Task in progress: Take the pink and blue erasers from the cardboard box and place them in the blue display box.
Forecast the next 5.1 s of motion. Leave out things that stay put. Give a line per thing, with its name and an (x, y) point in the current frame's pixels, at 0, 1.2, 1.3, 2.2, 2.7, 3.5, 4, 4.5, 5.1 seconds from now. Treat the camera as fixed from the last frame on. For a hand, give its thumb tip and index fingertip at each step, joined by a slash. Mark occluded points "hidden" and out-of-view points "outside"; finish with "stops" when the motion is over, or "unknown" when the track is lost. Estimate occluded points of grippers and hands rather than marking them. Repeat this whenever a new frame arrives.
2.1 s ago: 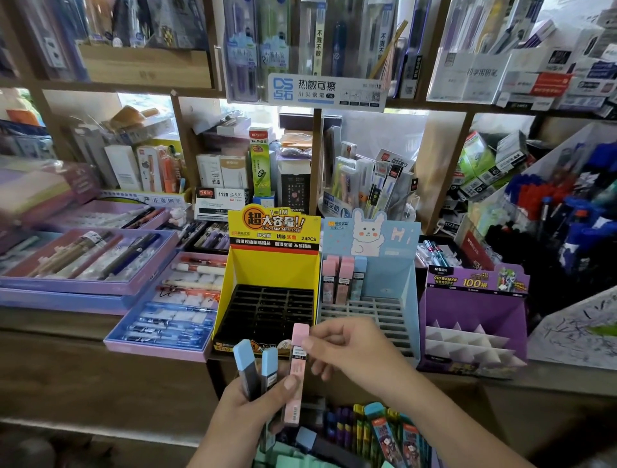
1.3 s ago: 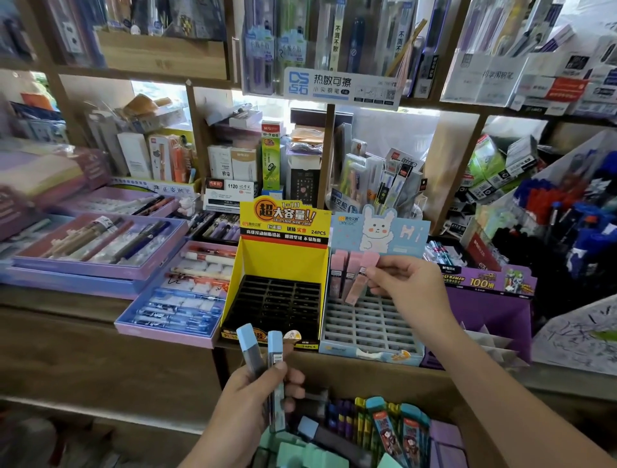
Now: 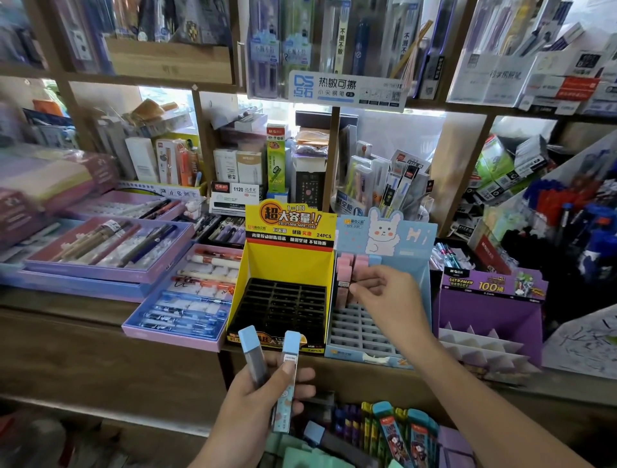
blue eraser case: (286, 381) (387, 294) (390, 284) (387, 280) (385, 280) (394, 272) stops
blue eraser case: (255, 357) (264, 357) (265, 357) (270, 367) (274, 370) (340, 331) (390, 284) (387, 283) (385, 287)
left hand: (293, 368)/(292, 364) (287, 365)/(290, 369) (287, 364)/(289, 368) (284, 360)/(289, 373) (279, 354)/(286, 370) (345, 332)/(346, 344) (388, 290)/(394, 291) (382, 282)/(383, 285) (376, 289)/(377, 288)
right hand: (352, 287)/(353, 280) (399, 274)/(401, 266) (401, 267)/(402, 262) (397, 262)/(394, 257) (395, 262)/(389, 259) (414, 454)/(414, 446) (419, 450)/(417, 441) (421, 448)/(422, 442) (419, 443)/(413, 428)

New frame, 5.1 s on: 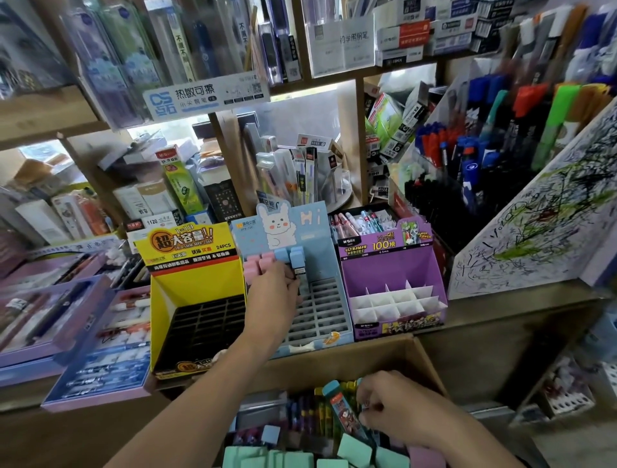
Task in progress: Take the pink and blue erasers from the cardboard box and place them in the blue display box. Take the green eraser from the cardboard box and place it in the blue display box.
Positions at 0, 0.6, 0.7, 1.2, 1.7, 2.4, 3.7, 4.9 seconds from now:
green eraser case: hidden outside outside outside outside (306, 436) (294, 418) (302, 284)
pink eraser case: hidden outside outside outside outside hidden (232, 439) (232, 432)
green eraser case: hidden outside outside outside outside outside (227, 406) (227, 402)
blue eraser case: hidden hidden hidden outside outside outside outside (214, 435)
left hand: (293, 279)/(294, 278) (288, 424)/(289, 404) (291, 466)/(288, 435) outside outside (264, 465)/(262, 446) (222, 417)/(245, 409) (236, 403)/(251, 426)
right hand: (356, 412)/(353, 398) (349, 431)/(343, 409) (344, 449)/(338, 425) outside outside (292, 455)/(292, 463) (286, 404)/(270, 405) (309, 254)/(306, 254)

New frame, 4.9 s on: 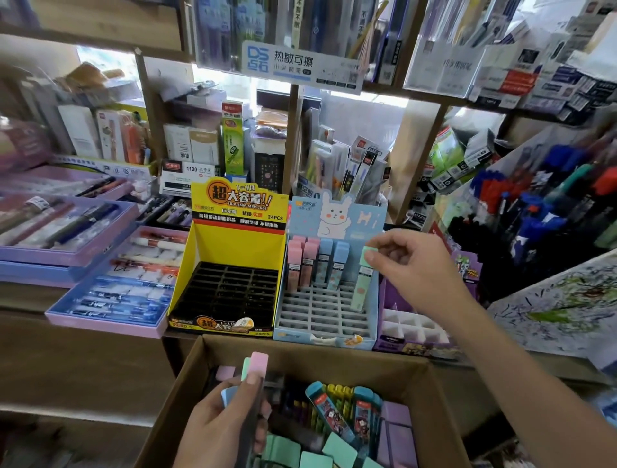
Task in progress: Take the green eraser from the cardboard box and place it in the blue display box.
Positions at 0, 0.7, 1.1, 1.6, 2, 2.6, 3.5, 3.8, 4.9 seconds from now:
green eraser case: (362, 280) (354, 263) (350, 265) stops
pink eraser case: (252, 400) (252, 397) (252, 400) (259, 398) (267, 412) (276, 394) (312, 267) stops
green eraser case: (246, 370) (245, 368) (245, 369) (255, 367) (257, 377) (245, 383) (244, 413) (244, 413) (256, 411)
left hand: (261, 373)/(267, 400) (263, 374)/(269, 395) (263, 374)/(267, 395) (271, 378)/(276, 385) (282, 385)/(283, 382) (260, 374)/(280, 390) (242, 377)/(269, 381) (244, 375)/(271, 382) (260, 372)/(285, 382)
right hand: (368, 254)/(367, 253) (362, 242)/(360, 240) (358, 248)/(354, 248) (331, 271)/(323, 269) (268, 345)/(278, 372) (293, 344)/(290, 334) (319, 250)/(322, 249) (318, 252)/(319, 245) (281, 329)/(276, 328)

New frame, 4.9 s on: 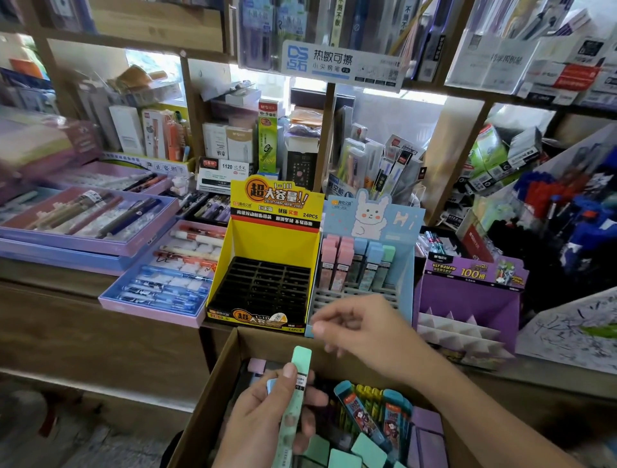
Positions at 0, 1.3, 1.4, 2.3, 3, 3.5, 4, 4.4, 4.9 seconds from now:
green eraser case: (292, 405) (403, 263) (401, 265) (395, 270) stops
blue eraser case: (272, 387) (279, 422) (279, 423) (277, 424) (297, 388) (344, 297) (365, 264) stops
left hand: (297, 368)/(320, 380) (292, 379)/(311, 389) (291, 379)/(310, 387) (289, 373)/(310, 381) (305, 337)/(325, 332) (364, 269)/(379, 265) (369, 248)/(373, 243) (366, 243)/(370, 238) (363, 250)/(365, 248)
right hand: (317, 326)/(312, 325) (411, 248)/(411, 245) (408, 250)/(408, 248) (404, 251)/(400, 252) (380, 387)/(378, 385) (383, 440)/(381, 428) (387, 436)/(383, 423) (385, 434)/(382, 419) (386, 437)/(385, 425)

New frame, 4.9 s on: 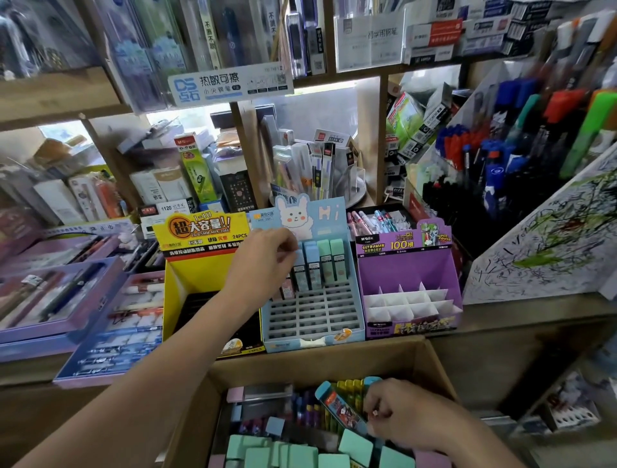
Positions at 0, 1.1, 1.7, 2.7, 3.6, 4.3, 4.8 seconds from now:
pink eraser case: hidden hidden hidden outside outside outside (329, 437)
pink eraser case: hidden outside outside outside (279, 454) (273, 429) (251, 439)
green eraser case: hidden outside outside outside outside (263, 454) (232, 450)
pink eraser case: hidden hidden outside outside outside (245, 457) (224, 436)
left hand: (295, 253)/(296, 251) (266, 458)/(263, 438) outside outside outside/(307, 461) (281, 430)/(302, 431) (255, 427)/(274, 437)
right hand: (363, 426)/(362, 414) outside/(324, 448) outside outside outside outside/(282, 450) (331, 399)/(307, 404)

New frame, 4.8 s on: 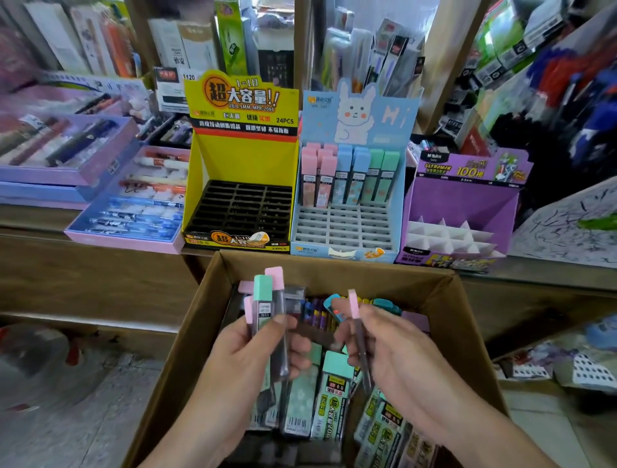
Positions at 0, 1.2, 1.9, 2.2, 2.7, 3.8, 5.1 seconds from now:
pink eraser case: (360, 338) (322, 177) (306, 186) stops
pink eraser case: (280, 323) (269, 316) (269, 317) (270, 315) (276, 311) (342, 182) (321, 187)
green eraser case: (263, 328) (251, 313) (251, 314) (250, 312) (255, 314) (254, 327) (258, 329)
left hand: (281, 315)/(299, 327) (271, 313)/(285, 313) (272, 313)/(286, 313) (275, 311)/(281, 304) (274, 308)/(287, 313) (266, 308)/(280, 310) (258, 312)/(282, 308)
right hand: (360, 307)/(333, 306) (334, 167)/(331, 158) (315, 182)/(313, 178) (314, 184)/(313, 180) (293, 262)/(277, 249) (358, 160)/(360, 160) (329, 178)/(328, 172)

